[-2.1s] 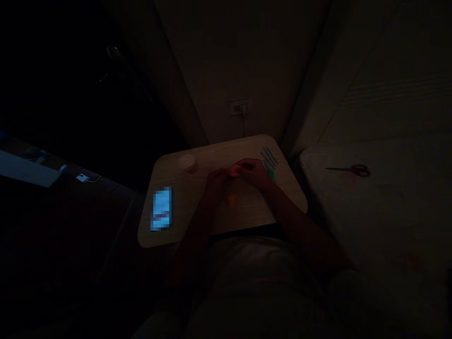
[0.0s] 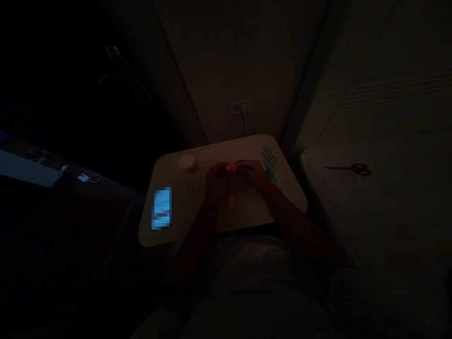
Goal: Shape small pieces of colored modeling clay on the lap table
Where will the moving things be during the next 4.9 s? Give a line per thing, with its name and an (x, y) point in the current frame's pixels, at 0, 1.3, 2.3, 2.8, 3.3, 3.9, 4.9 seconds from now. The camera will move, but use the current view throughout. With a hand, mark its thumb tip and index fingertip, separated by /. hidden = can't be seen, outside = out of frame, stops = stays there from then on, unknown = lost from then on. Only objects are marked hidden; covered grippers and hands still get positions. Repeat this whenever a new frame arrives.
pink clay piece: (231, 168) (234, 172) (234, 169) (233, 172) (209, 165) (217, 167) (218, 167)
red clay piece: hidden hidden hidden hidden (218, 173) (218, 173) (228, 176)
left hand: (235, 170)/(229, 166) (236, 172)/(235, 170) (238, 171)/(231, 167) (237, 172)/(234, 169) (211, 164)/(206, 166) (214, 166)/(216, 166) (229, 175)/(230, 176)
right hand: (236, 169)/(233, 169) (232, 174)/(231, 175) (233, 170)/(232, 169) (233, 169)/(233, 169) (237, 163)/(234, 161) (241, 160)/(239, 162) (228, 177)/(230, 179)

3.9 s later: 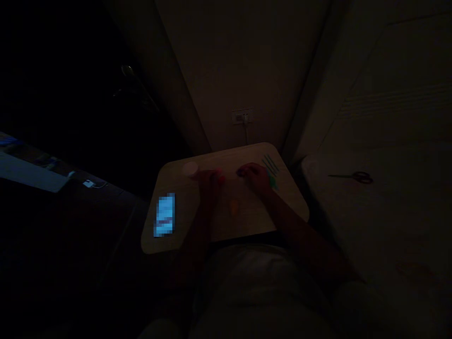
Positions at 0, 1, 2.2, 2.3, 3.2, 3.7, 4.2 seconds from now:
red clay piece: (221, 181) (231, 183) stops
left hand: (217, 174)/(219, 173) (232, 182)/(233, 183) (227, 177)/(233, 181) (227, 178)/(234, 183) (231, 178)/(231, 189) stops
right hand: (243, 168)/(241, 170) (230, 184)/(232, 186) (230, 186)/(234, 182) (230, 186)/(236, 183) (235, 179)/(236, 184) (235, 181)/(232, 182) (234, 182)/(234, 185)

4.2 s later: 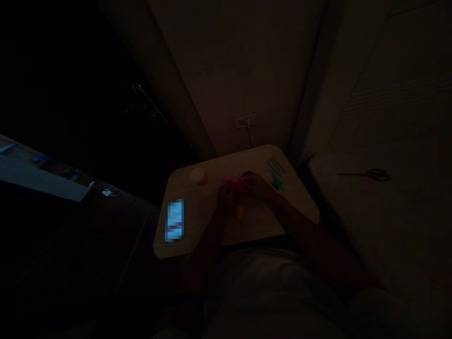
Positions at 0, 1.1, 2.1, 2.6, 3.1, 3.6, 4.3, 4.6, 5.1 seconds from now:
left hand: (236, 181)/(237, 191) (234, 183)/(234, 183) (237, 183)/(235, 181) (241, 188)/(240, 181) (238, 182)/(238, 181) (236, 182)/(234, 177) stops
right hand: (241, 186)/(240, 188) (239, 187)/(241, 189) (241, 181)/(242, 181) (239, 184)/(241, 184) (240, 182)/(240, 185) (242, 178)/(243, 178) (239, 183)/(239, 180) (239, 182)/(240, 183) (243, 178)/(239, 178)

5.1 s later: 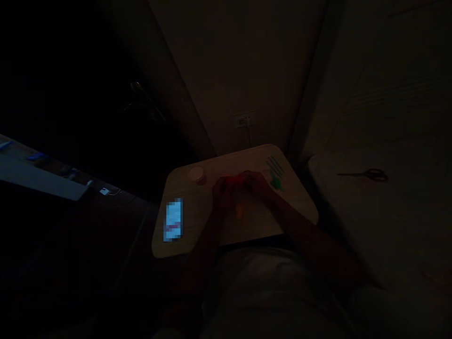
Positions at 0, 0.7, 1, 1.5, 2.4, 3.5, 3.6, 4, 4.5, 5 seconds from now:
orange clay lump: (239, 211) (239, 211) (239, 211) (231, 201) (228, 194) (231, 199) (231, 200) (229, 198) (230, 199) (233, 200)
left hand: (233, 182)/(232, 180) (234, 186)/(233, 181) (237, 192)/(237, 194) (233, 202)/(233, 198) (228, 195)/(229, 197) (227, 195)/(231, 199) (228, 195)/(231, 198) (224, 195)/(229, 199) (226, 195)/(231, 200) (226, 197)/(229, 204)
right hand: (242, 177)/(238, 178) (246, 172)/(243, 175) (246, 172)/(243, 176) (244, 174)/(242, 178) (230, 189)/(234, 196) (228, 195)/(236, 200) (228, 195)/(236, 200) (229, 201)/(233, 200) (229, 202)/(233, 200) (230, 205)/(232, 202)

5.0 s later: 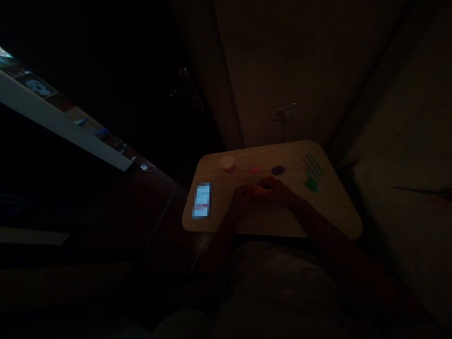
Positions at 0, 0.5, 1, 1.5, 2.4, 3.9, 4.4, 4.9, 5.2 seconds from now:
orange clay lump: (261, 191) (264, 190) (261, 192) (259, 190) (257, 190) (251, 187) (255, 194) (256, 189) (249, 190)
small orange clay bit: hidden hidden hidden hidden hidden hidden hidden (266, 183) (280, 172)
left hand: (254, 187)/(255, 195) (255, 187)/(256, 195) (254, 186)/(254, 196) (258, 189)/(260, 189) (256, 187)/(257, 191) (252, 186)/(250, 186) (259, 191)/(258, 191) (254, 187)/(252, 187) (250, 185)/(244, 180)
right hand: (257, 195)/(259, 193) (258, 194)/(261, 196) (256, 198)/(262, 198) (259, 194)/(260, 196) (257, 190)/(263, 198) (258, 187)/(259, 188) (259, 188)/(262, 190) (266, 174)/(266, 178) (280, 164)/(276, 170)

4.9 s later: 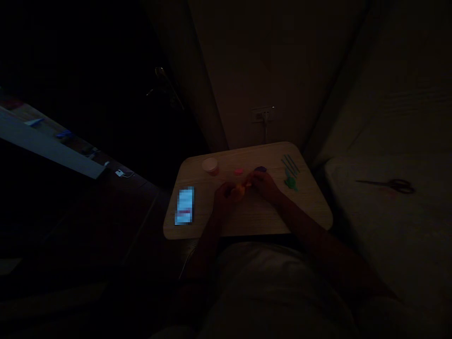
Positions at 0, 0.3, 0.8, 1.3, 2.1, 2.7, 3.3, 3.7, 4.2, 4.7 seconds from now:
small orange clay bit: (249, 185) (261, 174) (246, 180) (239, 187) (221, 171) (209, 160) (216, 163) (238, 187) stops
left hand: (237, 189)/(235, 189) (233, 187)/(227, 183) (235, 188)/(234, 186) (236, 189)/(236, 189) (211, 161)/(206, 161) (208, 161)/(204, 159) (214, 162)/(214, 162) (233, 192)/(234, 192) (235, 188)/(232, 186) (235, 189)/(232, 187)
right hand: (248, 176)/(249, 180) (261, 165)/(258, 171) (248, 180)/(248, 181) (245, 187)/(244, 187) stops

